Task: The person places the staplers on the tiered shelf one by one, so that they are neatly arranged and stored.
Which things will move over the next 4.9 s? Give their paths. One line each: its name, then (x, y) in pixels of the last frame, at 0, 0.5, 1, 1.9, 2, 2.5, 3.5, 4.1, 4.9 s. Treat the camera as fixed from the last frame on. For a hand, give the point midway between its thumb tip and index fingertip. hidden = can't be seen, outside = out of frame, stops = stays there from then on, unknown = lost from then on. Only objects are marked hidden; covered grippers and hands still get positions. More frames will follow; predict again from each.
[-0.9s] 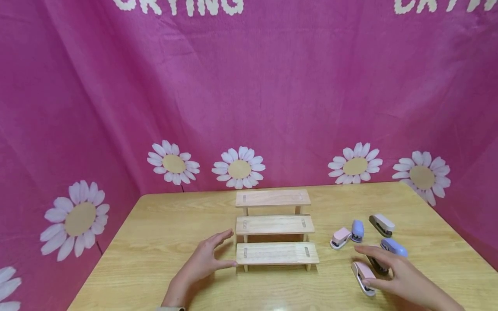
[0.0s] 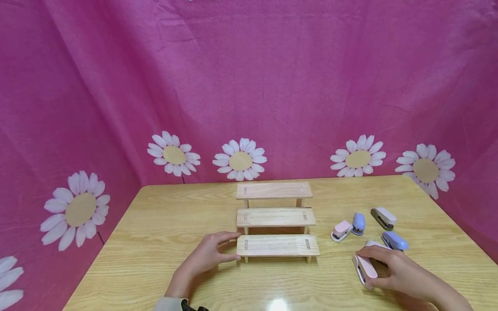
pink mini stapler: (365, 270) (358, 255) (335, 223) (278, 187) (271, 185) (259, 186) stops
right hand: (357, 264) (350, 251) (331, 218) (278, 186) (271, 184) (257, 183) (255, 183) (287, 180) (375, 211)

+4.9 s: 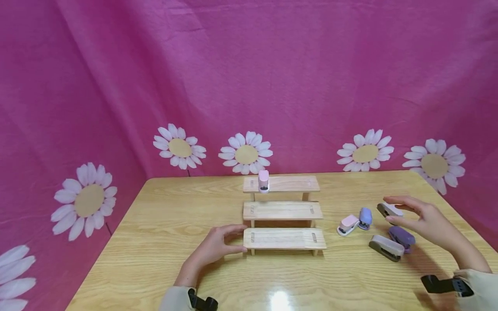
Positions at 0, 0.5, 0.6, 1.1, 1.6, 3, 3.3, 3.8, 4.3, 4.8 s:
blue mini stapler: (402, 238) (402, 238) (402, 238) (401, 237) (400, 237) (353, 192) (329, 185) (296, 179) (284, 179) (282, 180)
right hand: (382, 206) (395, 220) (395, 222) (397, 227) (395, 228) (352, 186) (328, 178) (297, 173) (283, 173) (280, 175)

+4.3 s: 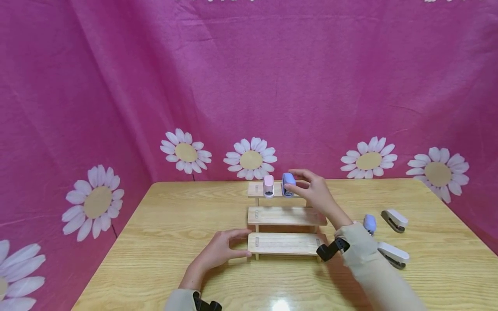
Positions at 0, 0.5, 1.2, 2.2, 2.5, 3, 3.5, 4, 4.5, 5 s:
white and dark grey mini stapler: (393, 254) (393, 254) (393, 254) (393, 254) (393, 254) (391, 254) (391, 254) (395, 256) (395, 255) (385, 228)
right hand: (287, 178) (285, 180) (291, 177) (383, 217) (388, 232) (386, 242) (384, 241) (391, 245) (392, 243) (383, 222)

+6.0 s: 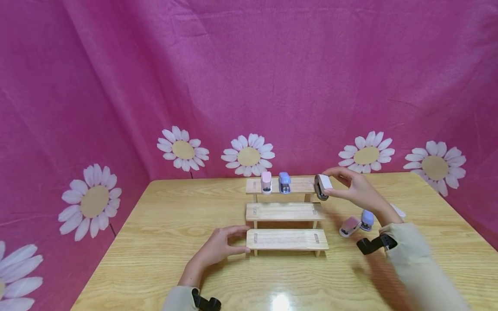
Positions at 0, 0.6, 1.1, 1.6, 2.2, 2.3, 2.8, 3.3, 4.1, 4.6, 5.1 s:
white and dark grey mini stapler: (323, 186) (305, 180) stops
pink mini stapler: (349, 226) (349, 226) (349, 226) (349, 226) (349, 226) (349, 226) (349, 226) (350, 225) (348, 224) (342, 214) (323, 210)
right hand: (324, 181) (306, 177) (303, 177) (309, 175) (336, 193) (339, 197) (347, 211) (350, 218) (345, 217) (340, 209) (323, 203)

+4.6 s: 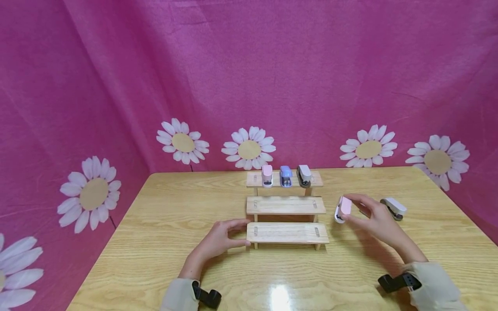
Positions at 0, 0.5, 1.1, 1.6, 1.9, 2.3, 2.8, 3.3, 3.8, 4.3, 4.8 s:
pink mini stapler: (343, 209) (324, 204) (293, 205) (273, 205) (270, 204) stops
right hand: (341, 204) (324, 198) (293, 200) (275, 199) (270, 199) (269, 198) (269, 198) (276, 198) (311, 200) (354, 196) (374, 200)

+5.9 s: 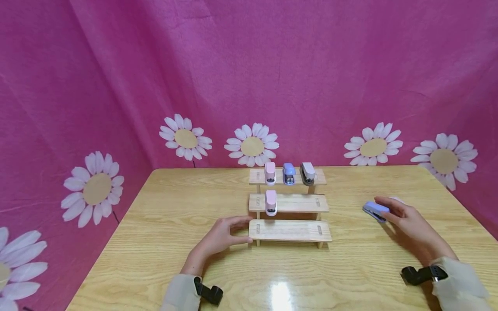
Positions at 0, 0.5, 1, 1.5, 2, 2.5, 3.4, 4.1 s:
blue mini stapler: (376, 211) (375, 211) (375, 213) (375, 214) (374, 214) (354, 204) (306, 205) (291, 203)
right hand: (376, 202) (374, 205) (372, 205) (370, 205) (371, 205) (352, 199) (305, 200) (292, 197)

